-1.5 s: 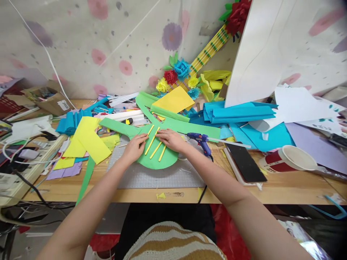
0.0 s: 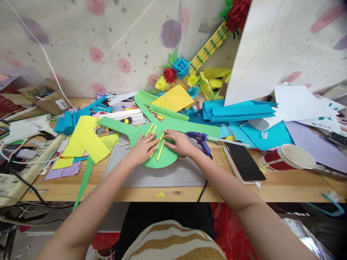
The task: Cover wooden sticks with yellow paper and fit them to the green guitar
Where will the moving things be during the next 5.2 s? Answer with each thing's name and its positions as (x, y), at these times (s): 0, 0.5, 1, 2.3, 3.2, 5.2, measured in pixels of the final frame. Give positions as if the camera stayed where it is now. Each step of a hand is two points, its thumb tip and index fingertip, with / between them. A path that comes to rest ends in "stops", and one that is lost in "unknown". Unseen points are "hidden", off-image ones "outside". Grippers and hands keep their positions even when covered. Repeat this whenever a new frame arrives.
green paper guitar: (155, 147) (155, 147) (155, 147) (155, 147) (155, 147) (152, 114)
yellow paper-covered stick: (157, 144) (161, 138) hidden (159, 147) (158, 147) hidden
right hand: (164, 143)/(162, 139) (165, 143)/(164, 138) (166, 143)/(162, 134) (165, 142)/(161, 137) (165, 142)/(161, 137) (175, 115)/(175, 114)

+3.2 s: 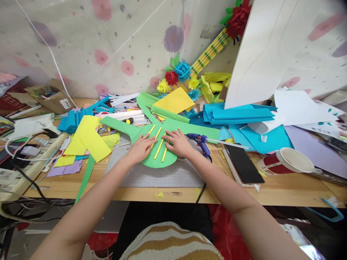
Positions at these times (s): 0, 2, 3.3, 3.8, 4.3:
green paper guitar: (155, 147) (154, 115) (151, 130) (153, 141) (155, 148)
yellow paper-covered stick: (151, 131) hidden hidden hidden (117, 128)
yellow paper-covered stick: (157, 135) hidden hidden hidden (119, 129)
yellow paper-covered stick: (159, 147) hidden hidden hidden (120, 131)
yellow paper-covered stick: (164, 153) hidden hidden hidden (120, 132)
right hand: (165, 143)/(162, 138) (176, 116)/(176, 115) (173, 124)/(172, 125) (174, 132)/(174, 132) (175, 144)/(178, 145)

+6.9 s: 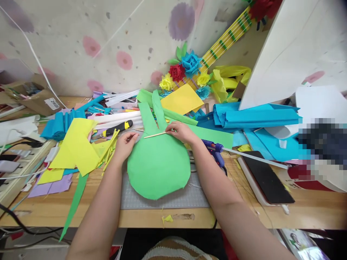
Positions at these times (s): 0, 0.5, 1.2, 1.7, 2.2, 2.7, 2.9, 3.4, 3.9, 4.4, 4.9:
bare wooden stick: (156, 135) (153, 136) (153, 136) (153, 137) (155, 134) (164, 144) (163, 145) (157, 137) (157, 128) (158, 124) (162, 126)
white-handled scissors: hidden hidden hidden hidden hidden hidden hidden hidden (187, 163) (203, 151) (173, 158)
left hand: (138, 136)/(139, 136) (140, 138)/(142, 137) (138, 136)/(139, 135) (138, 136)/(139, 135) (146, 135)/(146, 131) (163, 147)/(164, 149) (164, 148)/(164, 149) (144, 146)/(146, 147) (147, 141)/(150, 143) (153, 141)/(155, 142) (154, 144)/(154, 147)
right hand: (168, 132)/(166, 133) (165, 133)/(164, 134) (164, 134)/(164, 134) (164, 134)/(165, 135) (163, 132)/(163, 132) (165, 144)/(166, 144) (165, 145)/(166, 145) (184, 149)/(182, 141) (189, 162)/(184, 154) (206, 159)/(207, 152) (165, 169)/(171, 154)

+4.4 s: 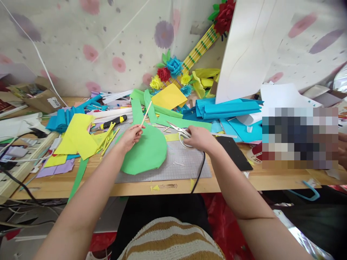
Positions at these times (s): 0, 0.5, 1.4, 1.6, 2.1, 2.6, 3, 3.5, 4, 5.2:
white-handled scissors: (181, 132) (157, 137) (154, 132) (154, 129) (155, 130) (154, 134) stops
left hand: (143, 127)/(144, 128) (143, 129)/(144, 132) (144, 127)/(144, 133) (143, 125)/(144, 131) (144, 127)/(143, 133) (144, 130)/(145, 134) (144, 130)/(143, 134) (144, 131)/(143, 139) (143, 131)/(143, 137) (144, 131)/(146, 136)
right hand: (184, 139)/(186, 135) (152, 147)/(158, 138) (153, 134)/(158, 134) (154, 132)/(158, 133) (153, 135)/(157, 134) (153, 136)/(158, 137) (154, 136)/(159, 137) (153, 136)/(156, 135) stops

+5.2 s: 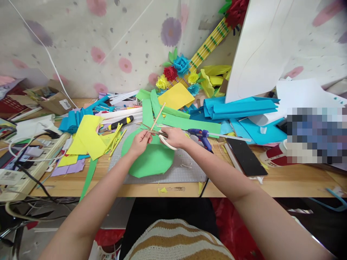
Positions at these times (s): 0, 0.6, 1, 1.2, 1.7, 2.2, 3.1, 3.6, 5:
bare wooden stick: (158, 116) (158, 118) (160, 118) (160, 119) (162, 120) (160, 118) (165, 118) (164, 120) (168, 121)
white-handled scissors: (161, 135) (162, 135) (162, 136) (162, 137) (163, 136) (162, 137) (164, 137) (165, 138) (167, 138)
left hand: (151, 133)/(153, 138) (150, 133)/(151, 138) (151, 134)/(151, 142) (150, 135)/(150, 142) (152, 136)/(152, 143) (151, 135)/(152, 143) (154, 135)/(154, 143) (155, 136)/(155, 143) (158, 136)/(155, 144)
right hand: (160, 137)/(163, 136) (162, 137)/(166, 138) (161, 138)/(164, 138) (161, 139)/(165, 139) (162, 139)/(164, 137) (162, 139)/(166, 139) (163, 139)/(166, 138) (164, 140)/(168, 140) (166, 141)/(168, 139)

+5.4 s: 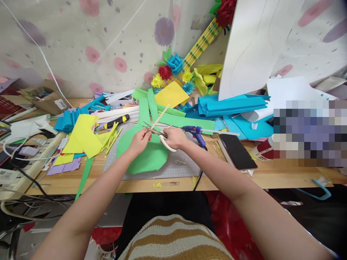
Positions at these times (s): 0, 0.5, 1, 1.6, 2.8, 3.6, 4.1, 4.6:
bare wooden stick: (160, 117) (162, 118) (163, 119) (160, 119) (153, 136) (153, 138) (157, 130) (166, 128)
white-handled scissors: (162, 135) (162, 135) (164, 136) hidden (178, 152) stops
left hand: (151, 132)/(151, 137) (152, 132)/(151, 139) (153, 131)/(151, 138) (149, 128)/(150, 131) (153, 138)/(151, 142) (151, 139)/(155, 140) (148, 134)/(147, 140) (149, 130)/(152, 133)

